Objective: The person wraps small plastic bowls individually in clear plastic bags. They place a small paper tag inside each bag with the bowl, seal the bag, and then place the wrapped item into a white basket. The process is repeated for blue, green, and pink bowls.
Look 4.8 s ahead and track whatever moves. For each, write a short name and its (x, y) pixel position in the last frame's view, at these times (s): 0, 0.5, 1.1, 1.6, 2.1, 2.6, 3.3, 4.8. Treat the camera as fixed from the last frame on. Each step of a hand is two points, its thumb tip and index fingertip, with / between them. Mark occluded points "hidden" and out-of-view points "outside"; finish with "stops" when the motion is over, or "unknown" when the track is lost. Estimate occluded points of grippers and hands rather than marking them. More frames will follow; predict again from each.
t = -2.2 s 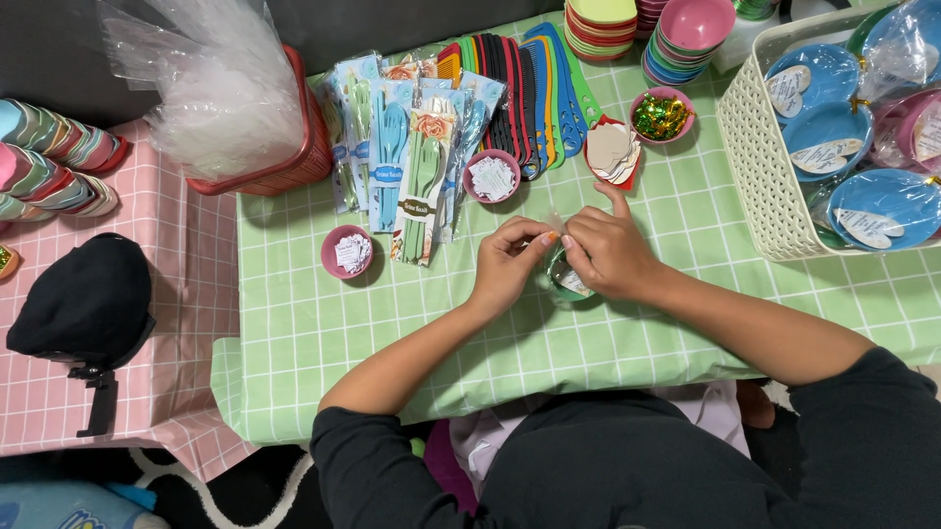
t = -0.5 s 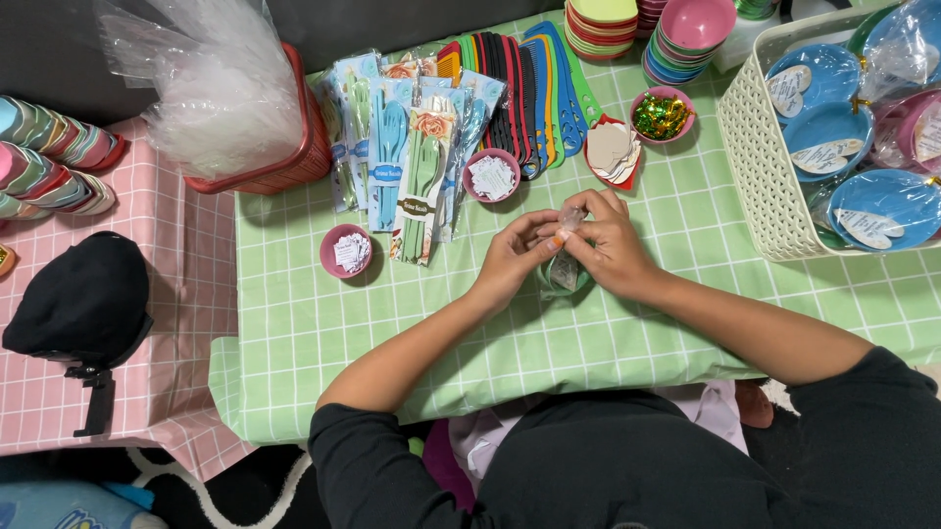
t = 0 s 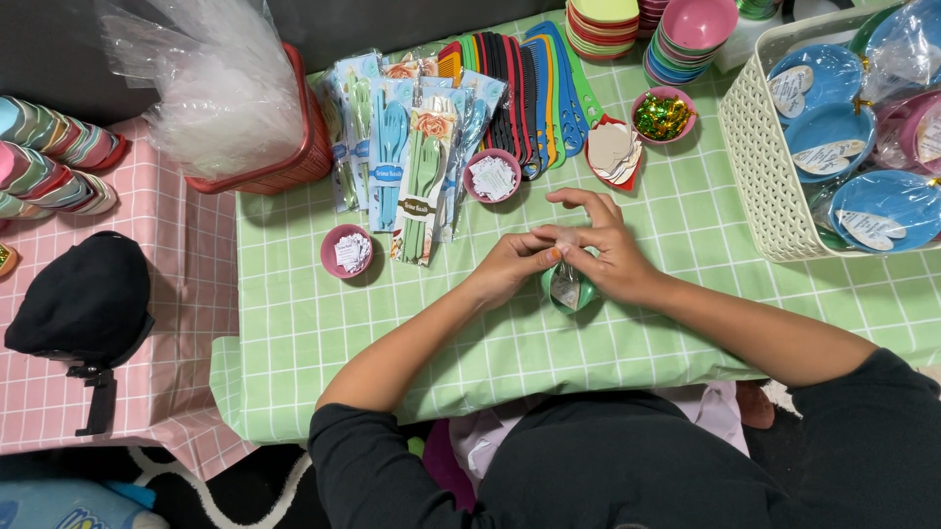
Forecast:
green bowl with tag in clear bag: (569, 287) (569, 314) (570, 295) (561, 265) (562, 265) (562, 266) (563, 266) (565, 253)
left hand: (567, 250)/(575, 241) (558, 299)/(546, 290) (562, 271)/(568, 263) (548, 235)/(557, 227) (551, 234)/(557, 230) (552, 236)/(562, 227) (551, 233)/(562, 225) (551, 232)/(545, 224)
right hand: (557, 246)/(537, 236) (547, 280)/(536, 282) (596, 171)/(592, 166) (681, 126)/(670, 103) (658, 114)/(658, 114) (662, 102)/(661, 99) (663, 106)/(659, 96) (548, 224)/(547, 200)

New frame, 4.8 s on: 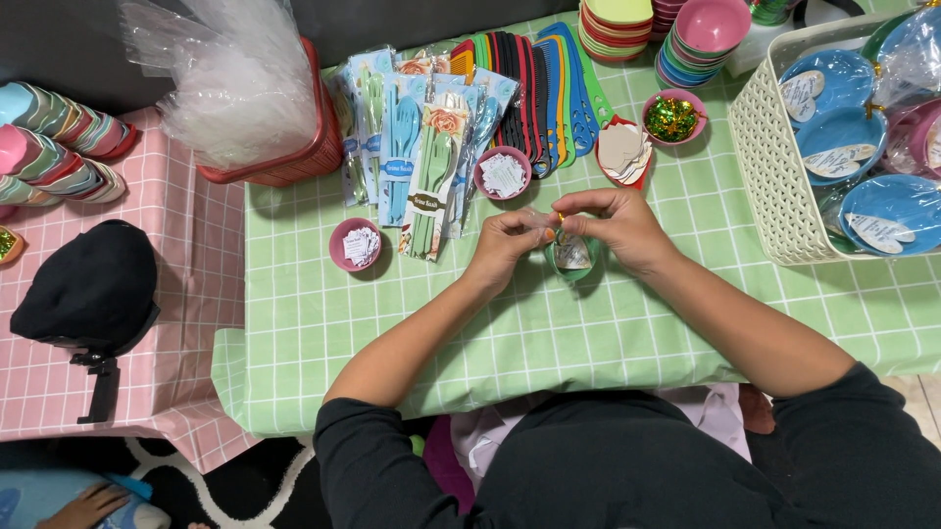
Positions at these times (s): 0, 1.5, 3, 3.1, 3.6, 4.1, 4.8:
green bowl with tag in clear bag: (572, 256) (568, 259) (550, 254) (549, 253) (548, 262) (559, 254) (552, 253)
gold twist tie: (560, 219) (550, 239) (554, 235) (554, 235) (552, 238) (555, 232) (548, 230)
left hand: (559, 234)/(553, 226) (559, 234)/(551, 226) (553, 232)/(550, 222) (551, 232)/(548, 223) (546, 229)/(542, 236) (557, 239)/(552, 232) (542, 221)/(542, 228)
right hand: (556, 226)/(556, 202) (549, 232)/(555, 223) (556, 241)/(559, 232) (555, 240)/(558, 232) (550, 236)/(555, 230) (555, 228)/(556, 218) (557, 227)/(554, 226)

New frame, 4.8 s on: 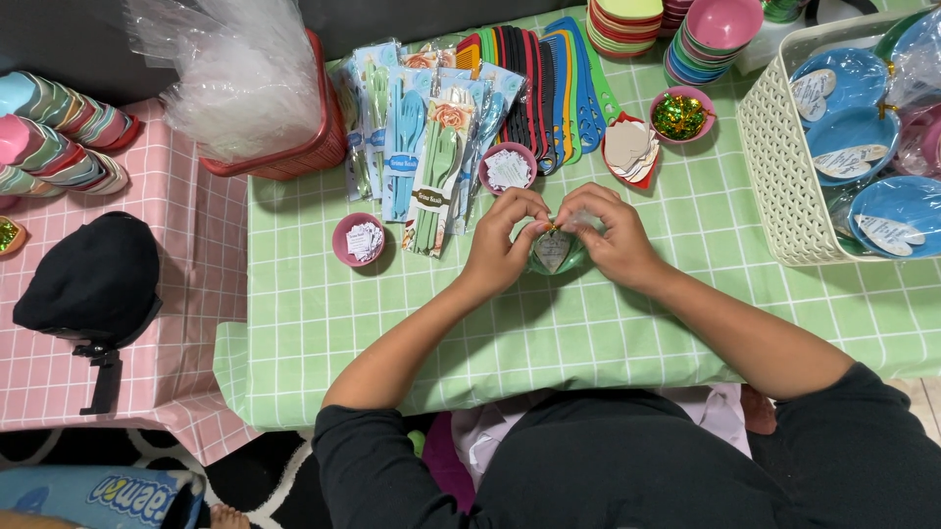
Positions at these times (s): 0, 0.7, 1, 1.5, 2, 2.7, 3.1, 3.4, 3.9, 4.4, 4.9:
green bowl with tag in clear bag: (554, 250) (556, 264) (550, 248) (558, 249) (557, 248) (561, 248) (565, 255) (565, 257) (567, 261) (578, 261) (563, 252)
gold twist tie: (551, 226) (550, 230) (551, 209) (562, 218) (567, 213) (576, 214) (576, 220) (574, 221) (578, 223) (583, 223) (565, 226)
left hand: (545, 218)/(545, 224) (551, 220)/(550, 225) (536, 204)/(547, 198) (557, 226)/(560, 209) (552, 223)/(559, 208) (557, 230)/(565, 215) (559, 237)/(567, 224) (560, 235)/(568, 231) (571, 247)/(576, 228) (580, 255)/(587, 225) (566, 233)/(554, 206)
right hand: (560, 223)/(557, 223) (554, 233)/(549, 232) (556, 218)/(554, 206) (564, 212)/(562, 210) (571, 201)/(566, 189) (581, 190)/(581, 186) (576, 196)/(583, 193) (575, 197)/(584, 194) (574, 197)/(580, 192) (578, 192)/(582, 193) (568, 207)/(579, 205)

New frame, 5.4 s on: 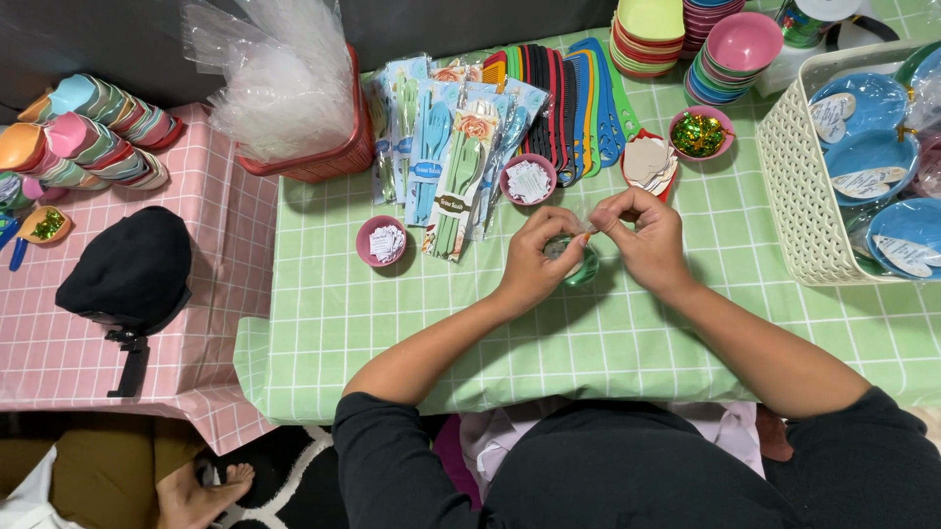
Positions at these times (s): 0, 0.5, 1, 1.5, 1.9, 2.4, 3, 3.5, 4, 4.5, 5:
green bowl with tag in clear bag: (575, 260) (590, 252) (570, 253) (574, 271) (576, 272) (623, 252) (911, 36) (855, 92) (864, 84) stops
gold twist tie: (587, 235) (587, 230) (565, 230) (582, 227) (597, 225) (617, 222) hidden hidden hidden (881, 35) (881, 35)
left hand: (586, 236)/(578, 237) (586, 235)/(586, 206) (560, 208)/(562, 206) (585, 231)/(573, 197) (569, 215)/(556, 190) (557, 212)/(553, 187) (577, 234)/(576, 216) (578, 239)/(580, 229) (583, 254)/(583, 238) (315, 159)/(294, 144) (252, 132)/(257, 131)
right hand: (592, 209)/(606, 222) (600, 205)/(616, 217) (571, 236)/(579, 202) (570, 252)/(572, 208) (568, 257)/(578, 207) (619, 226)/(641, 188) outside (897, 57)/(854, 42) (808, 98)/(806, 75) (643, 256)/(640, 255) (640, 253)/(635, 251)

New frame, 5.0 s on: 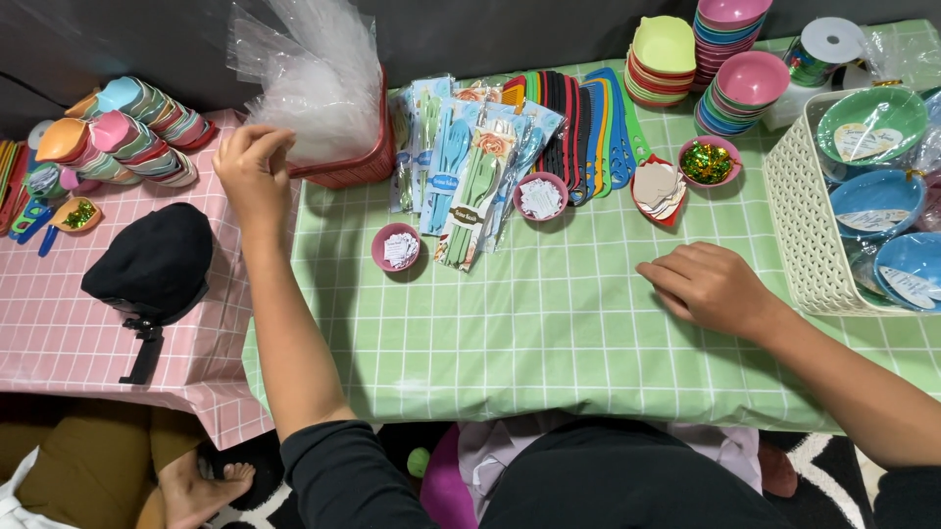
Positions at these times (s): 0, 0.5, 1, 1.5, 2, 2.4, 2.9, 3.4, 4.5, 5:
clear plastic bag: (294, 96) (295, 97) (533, 239) (562, 251) (595, 298) (592, 316) (603, 316) (611, 316) (610, 294) (606, 293)
left hand: (288, 141)/(293, 140) (234, 128)/(230, 116) (481, 196)/(475, 173) (530, 211)/(521, 196) (560, 255)/(551, 246) (571, 269)/(570, 254) (565, 269)/(558, 271) (567, 260)/(565, 264) (562, 251)/(562, 259) (560, 250)/(564, 256)
right hand: (653, 275)/(648, 273) (646, 268)/(637, 265) (580, 236)/(569, 189) (566, 243)/(564, 199) (580, 240)/(577, 224) (580, 254)/(591, 254) (583, 245)/(595, 258) (597, 234)/(619, 261) (710, 115)/(734, 80) (738, 112)/(728, 107)

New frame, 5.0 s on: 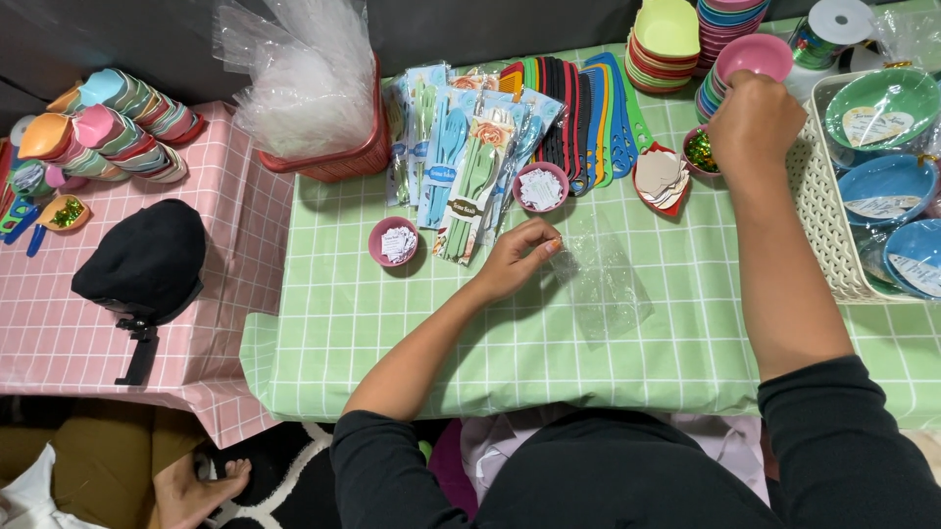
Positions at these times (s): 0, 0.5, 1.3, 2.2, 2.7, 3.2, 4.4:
clear plastic bag: (603, 285) (602, 276) (596, 275) (590, 279) (565, 273) stops
pink plastic bowl: (754, 60) (758, 56) (728, 41) (569, 193) (563, 200) (564, 194) (554, 206)
left hand: (556, 243)/(560, 248) (553, 242)/(560, 244) (538, 230)/(551, 234) (545, 237)/(558, 241) (534, 223)/(546, 224) (529, 218)/(540, 217) (539, 227)/(534, 206)
right hand: (736, 98)/(727, 92) (739, 89)/(735, 83) (721, 74)/(723, 72) (596, 203)/(559, 160) (595, 205)/(552, 164) (576, 214)/(555, 161) (572, 210)/(544, 179)

